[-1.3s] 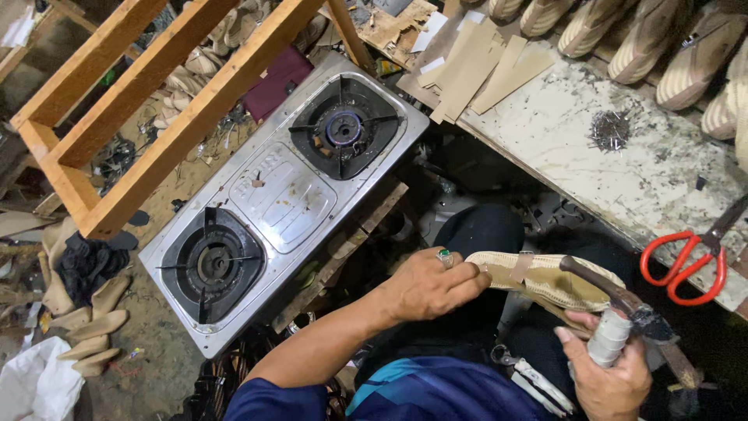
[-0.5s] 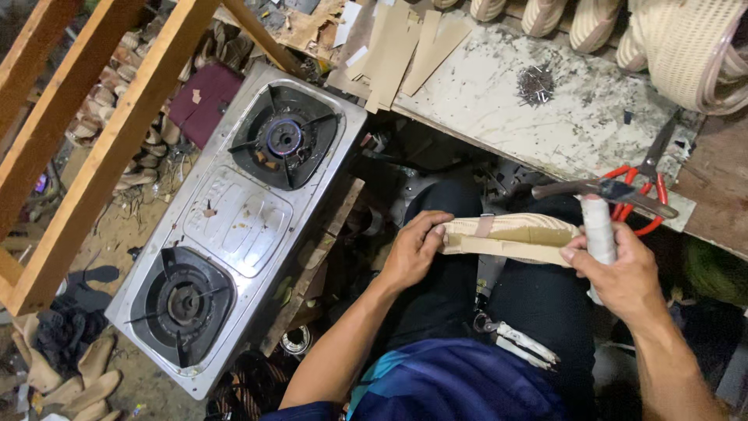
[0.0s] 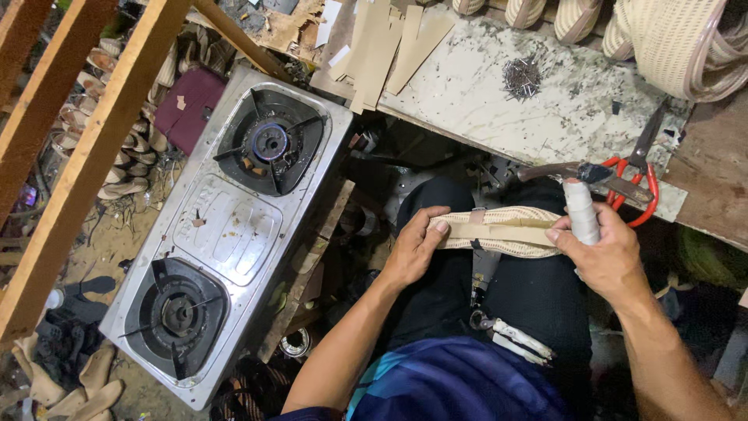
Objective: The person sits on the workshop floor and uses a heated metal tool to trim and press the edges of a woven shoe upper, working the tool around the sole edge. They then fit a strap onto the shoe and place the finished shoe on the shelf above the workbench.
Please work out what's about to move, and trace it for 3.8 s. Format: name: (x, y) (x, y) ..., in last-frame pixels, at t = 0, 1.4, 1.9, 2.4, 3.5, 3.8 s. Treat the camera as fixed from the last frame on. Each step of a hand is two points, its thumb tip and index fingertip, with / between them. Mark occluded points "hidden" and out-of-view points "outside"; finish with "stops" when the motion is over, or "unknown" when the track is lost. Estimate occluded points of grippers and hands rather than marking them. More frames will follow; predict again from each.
cream woven shoe: (500, 230) (504, 233) (503, 233) (502, 231) (519, 300) (522, 302)
hammer with white-wrapped handle: (582, 208) (560, 290) (596, 274) (637, 303) (732, 224) (729, 216)
left hand: (442, 225)/(446, 211) (453, 224)/(448, 211) (450, 226)/(446, 213) (449, 224)/(447, 211) (463, 324)/(476, 278) (471, 331)/(486, 282)
right hand: (552, 231)/(569, 216) (544, 296)/(555, 291) (572, 298)/(585, 291) (585, 290)/(599, 289) (697, 252)/(739, 227) (685, 254)/(721, 229)

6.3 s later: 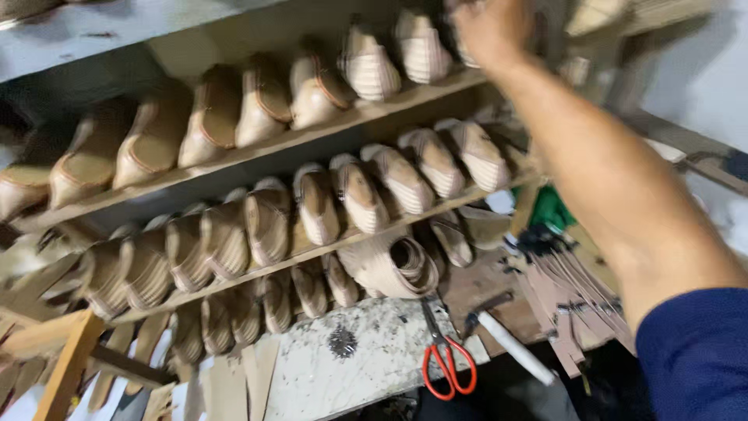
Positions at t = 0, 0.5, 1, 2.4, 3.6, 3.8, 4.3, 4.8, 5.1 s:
pincers with white-wrapped handles: outside outside outside outside (395, 358) (391, 321) (400, 346) stops
wooden shoe last with insole: (598, 14) (613, 41) (625, 64) outside outside outside outside outside outside

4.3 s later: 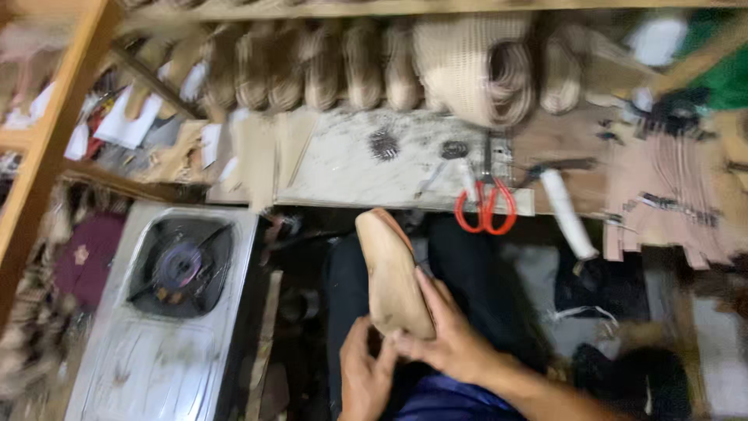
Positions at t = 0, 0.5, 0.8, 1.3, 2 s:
wooden shoe last with insole: (394, 276) (424, 332) (430, 297) (433, 288) (435, 274)
cream woven shoe upper: (479, 72) (479, 72) (479, 72) (479, 72) (508, 72)
left hand: (397, 334)/(385, 320) (404, 348)/(409, 295) (400, 320)/(403, 276) (405, 314)/(402, 268) (406, 303)/(403, 258)
right hand: (399, 336)/(420, 268) (451, 370)/(411, 316) (457, 293)/(453, 256) (492, 189)/(498, 168) (505, 134)/(503, 120)

